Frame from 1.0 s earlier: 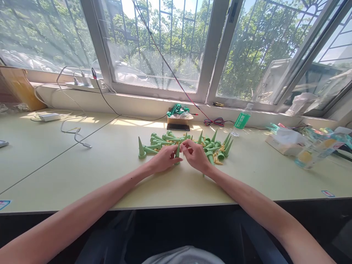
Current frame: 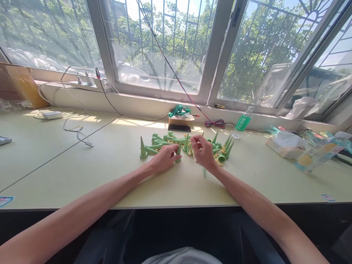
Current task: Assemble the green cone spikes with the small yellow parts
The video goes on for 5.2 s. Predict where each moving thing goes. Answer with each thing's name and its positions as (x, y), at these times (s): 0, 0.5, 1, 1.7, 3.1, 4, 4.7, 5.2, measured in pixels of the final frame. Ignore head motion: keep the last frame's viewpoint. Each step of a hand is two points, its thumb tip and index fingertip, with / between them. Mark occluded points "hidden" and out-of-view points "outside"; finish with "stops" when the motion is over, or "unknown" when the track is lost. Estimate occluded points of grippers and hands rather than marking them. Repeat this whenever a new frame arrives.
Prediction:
small yellow part: (192, 139) (198, 137) (193, 149) hidden hidden hidden hidden hidden
small yellow part: hidden hidden hidden (193, 152) (185, 147) (180, 147) stops
left hand: (181, 155)/(177, 156) (182, 155)/(176, 157) (182, 150)/(175, 157) (184, 156)/(180, 159) (183, 149)/(176, 157) (179, 142)/(175, 152) stops
right hand: (192, 139)/(191, 144) (197, 135)/(196, 140) (194, 148)/(193, 151) (194, 154)/(193, 152) (186, 145)/(186, 144) (181, 148)/(184, 150) stops

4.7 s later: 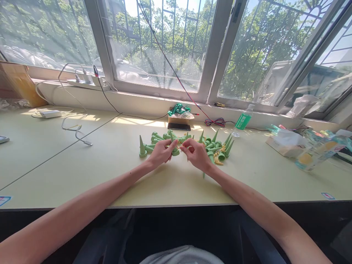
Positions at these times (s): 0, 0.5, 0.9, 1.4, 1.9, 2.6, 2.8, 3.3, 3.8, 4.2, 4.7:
left hand: (180, 141)/(172, 152) (180, 142)/(173, 152) (179, 142)/(172, 152) (179, 143)/(173, 152) (180, 144)/(177, 150) (182, 147)/(181, 146) (182, 147)/(181, 146) (180, 144)/(178, 144) (178, 141)/(177, 147) (178, 142)/(178, 149) (180, 143)/(179, 151)
right hand: (181, 147)/(184, 149) (180, 147)/(182, 150) (180, 149)/(179, 149) (180, 149)/(180, 151) (181, 148)/(181, 151) (182, 145)/(185, 152) (182, 145)/(186, 153) (179, 148)/(180, 152) (179, 149)/(179, 153) (179, 147)/(184, 158) (180, 147)/(183, 159)

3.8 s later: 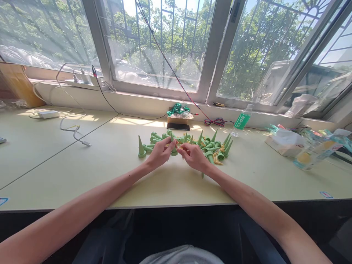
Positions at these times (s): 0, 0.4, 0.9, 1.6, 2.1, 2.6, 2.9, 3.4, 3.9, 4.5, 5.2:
small yellow part: (177, 146) (178, 146) (179, 148) stops
left hand: (177, 141)/(176, 147) (178, 142)/(177, 149) (180, 144)/(178, 151) (182, 148)/(181, 149) (184, 157)/(182, 146) (183, 155)/(178, 150) stops
right hand: (178, 149)/(178, 153) (179, 147)/(183, 158) (179, 147)/(183, 159) (181, 146)/(183, 157) (181, 146)/(185, 158) (180, 147)/(186, 160) (180, 147)/(185, 160) (180, 146)/(181, 158) stops

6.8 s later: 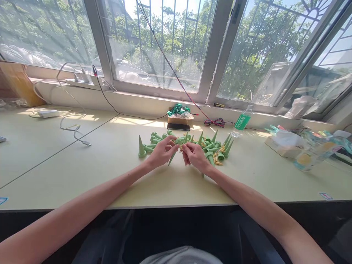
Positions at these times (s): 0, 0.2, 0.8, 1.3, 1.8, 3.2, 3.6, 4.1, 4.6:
green cone spike: (174, 153) (175, 152) (177, 147) (177, 147) (179, 150) (180, 148) (183, 145) (182, 153) (181, 148)
small yellow part: (180, 147) (181, 149) (183, 145) (182, 147) (183, 146) (184, 145) (186, 141) (184, 147) (186, 147)
left hand: (181, 145)/(179, 142) (181, 146)/(180, 141) (174, 135)/(172, 153) (177, 138)/(177, 160) (181, 144)/(177, 155) (182, 152)/(183, 150) (179, 143)/(176, 148) (181, 146)/(177, 156) (182, 151)/(183, 148)
right hand: (182, 145)/(182, 154) (182, 144)/(183, 153) (184, 142)/(185, 151) (184, 144)/(183, 152) (184, 143)/(187, 153) (184, 145)/(187, 153) (188, 140)/(189, 148) (186, 142)/(187, 150) (185, 142)/(188, 152)

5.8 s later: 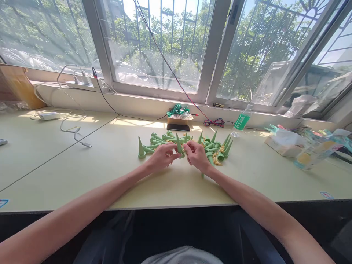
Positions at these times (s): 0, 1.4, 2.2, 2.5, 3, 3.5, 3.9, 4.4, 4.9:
green cone spike: (179, 147) (182, 154) (181, 147) (180, 150) (180, 147) (181, 147) (182, 155) (181, 148) (180, 151)
left hand: (184, 154)/(183, 153) (183, 152)/(180, 150) (178, 141)/(176, 152) (182, 145)/(181, 154) (183, 154)/(183, 151) (179, 142)/(179, 156) (184, 152)/(178, 158) (182, 152)/(182, 145) (180, 145)/(180, 156)

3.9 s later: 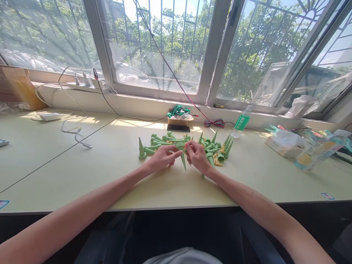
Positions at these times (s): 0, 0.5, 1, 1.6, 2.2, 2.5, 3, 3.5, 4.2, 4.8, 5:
green cone spike: (183, 156) (181, 149) (180, 152) (180, 149) (180, 150) (179, 149) (178, 149) (179, 150) (180, 150) stops
left hand: (184, 153)/(178, 159) (183, 153)/(182, 146) (181, 146)/(180, 157) (182, 154)/(182, 154) (183, 155)/(181, 155) (184, 155)/(180, 157) (182, 154)/(179, 159) (183, 155)/(178, 158) (183, 155)/(178, 158) (182, 150)/(181, 152) (181, 149)/(180, 151)

